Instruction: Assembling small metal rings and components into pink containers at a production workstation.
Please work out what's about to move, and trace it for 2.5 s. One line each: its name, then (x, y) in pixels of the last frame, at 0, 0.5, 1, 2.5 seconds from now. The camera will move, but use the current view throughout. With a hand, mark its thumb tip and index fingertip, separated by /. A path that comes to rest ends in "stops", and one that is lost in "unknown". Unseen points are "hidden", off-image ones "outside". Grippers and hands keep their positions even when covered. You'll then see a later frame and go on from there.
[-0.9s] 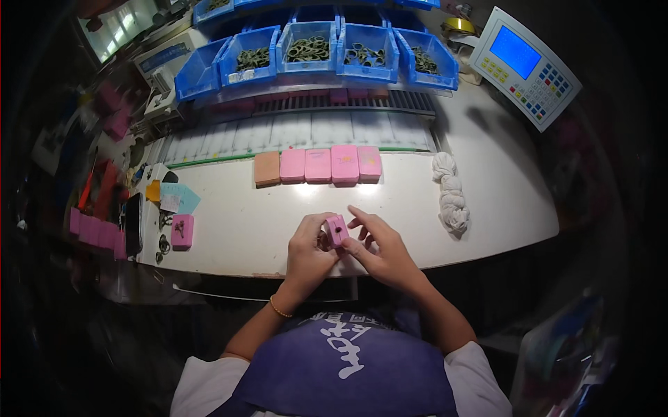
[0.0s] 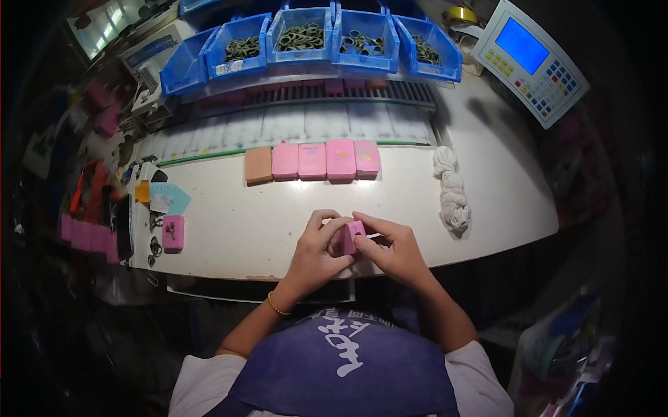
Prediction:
pink rubber mold block: (354, 237) (352, 240) (345, 238) (336, 232)
left hand: (350, 256)/(351, 220) (350, 256)/(347, 226) (348, 255)/(341, 224) (307, 220)/(314, 240)

